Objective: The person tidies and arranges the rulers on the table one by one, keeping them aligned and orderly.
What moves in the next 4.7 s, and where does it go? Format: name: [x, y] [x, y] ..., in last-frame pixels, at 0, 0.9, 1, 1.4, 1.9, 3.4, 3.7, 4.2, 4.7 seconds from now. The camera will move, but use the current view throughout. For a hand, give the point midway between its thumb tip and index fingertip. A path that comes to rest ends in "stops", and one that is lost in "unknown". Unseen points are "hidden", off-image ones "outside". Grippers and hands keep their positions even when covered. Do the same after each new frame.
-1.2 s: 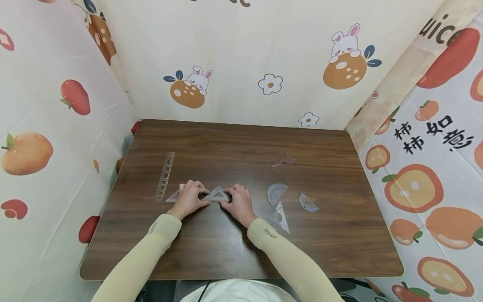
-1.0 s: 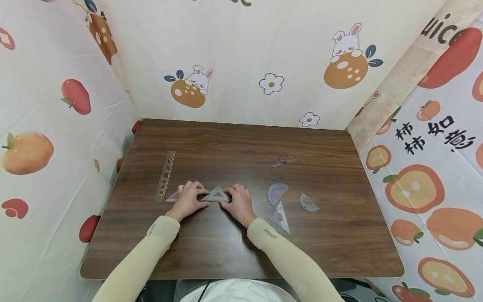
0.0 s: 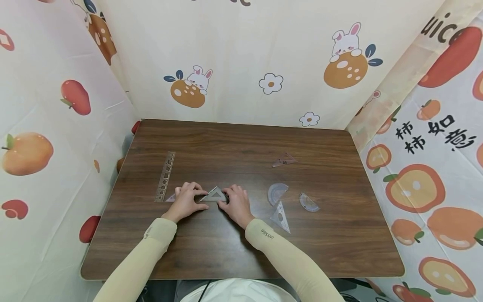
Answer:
left hand: [208, 202] [206, 202] [206, 202] [207, 200] [223, 195] [265, 205] [270, 209] [273, 211] [275, 211]
right hand: [219, 197] [219, 197] [219, 197] [221, 195] [241, 189] [283, 198] [288, 202] [294, 212] [292, 214]

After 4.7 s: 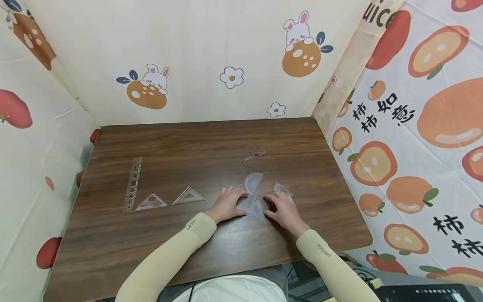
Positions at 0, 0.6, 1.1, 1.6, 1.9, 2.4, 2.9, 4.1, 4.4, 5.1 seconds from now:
clear bluish set square: [255, 208] [250, 206] [242, 204] [236, 202] [236, 200] [234, 198] [232, 195] [213, 188] stops
left hand: [248, 205] [251, 205] [245, 207] [237, 203] [233, 201] [234, 202] [232, 197] [215, 195] stops
right hand: [265, 206] [255, 207] [247, 204] [247, 201] [247, 200] [244, 200] [242, 198] [227, 193] stops

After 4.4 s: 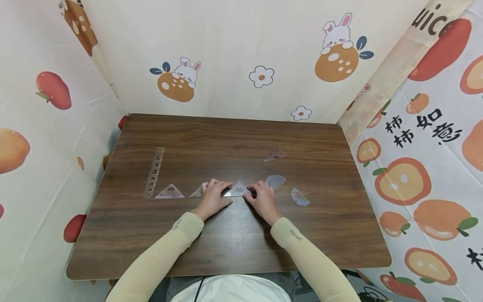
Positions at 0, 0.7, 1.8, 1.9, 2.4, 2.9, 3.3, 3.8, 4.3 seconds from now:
left hand: [233, 194] [233, 195] [251, 187] [253, 187] [263, 187] stops
right hand: [245, 193] [246, 193] [269, 184] [271, 183] [283, 178] [281, 182] [279, 181] [280, 184] [278, 187]

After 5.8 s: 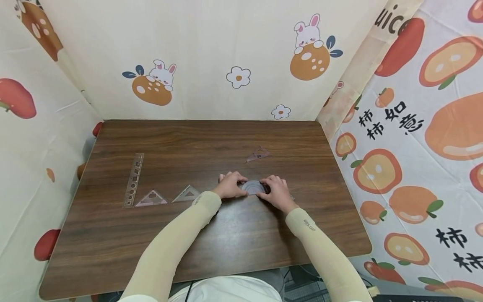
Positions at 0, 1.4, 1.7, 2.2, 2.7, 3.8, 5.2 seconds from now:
smaller clear protractor: [286, 198] [286, 198] [288, 194] [290, 194] [288, 199] [286, 198] [283, 186]
left hand: [248, 188] [260, 186] [271, 189] [277, 198] [284, 202] [281, 203] [280, 187]
right hand: [258, 189] [282, 183] [290, 188] [293, 195] [289, 201] [290, 198] [287, 187]

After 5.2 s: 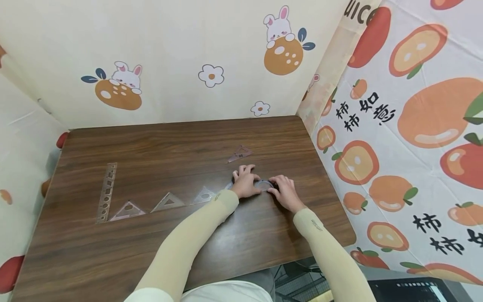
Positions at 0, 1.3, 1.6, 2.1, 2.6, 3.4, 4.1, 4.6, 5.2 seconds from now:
narrow pink set square: [240, 153] [240, 153] [240, 153] [240, 152] [240, 154] [239, 157] [250, 160] [271, 165] [287, 173]
left hand: [262, 186] [253, 175] [247, 170] [239, 165] [232, 162] [231, 164] [242, 166] [262, 171] [278, 179]
right hand: [269, 186] [266, 181] [262, 173] [256, 162] [254, 157] [249, 157] [260, 160] [281, 166] [297, 175]

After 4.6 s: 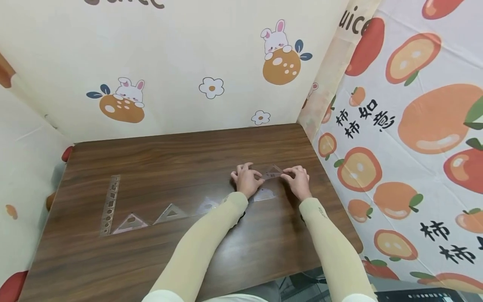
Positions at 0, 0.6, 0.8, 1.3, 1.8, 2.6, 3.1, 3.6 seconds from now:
narrow pink set square: [272, 173] [289, 181] [292, 184] [296, 188] [295, 188] [289, 190] [289, 190] hidden
left hand: [264, 179] [279, 187] [283, 189] [286, 196] [285, 199] [281, 192] [258, 179] [226, 170]
right hand: [283, 174] [299, 183] [302, 186] [305, 191] [306, 191] [303, 183] [283, 172] [260, 163]

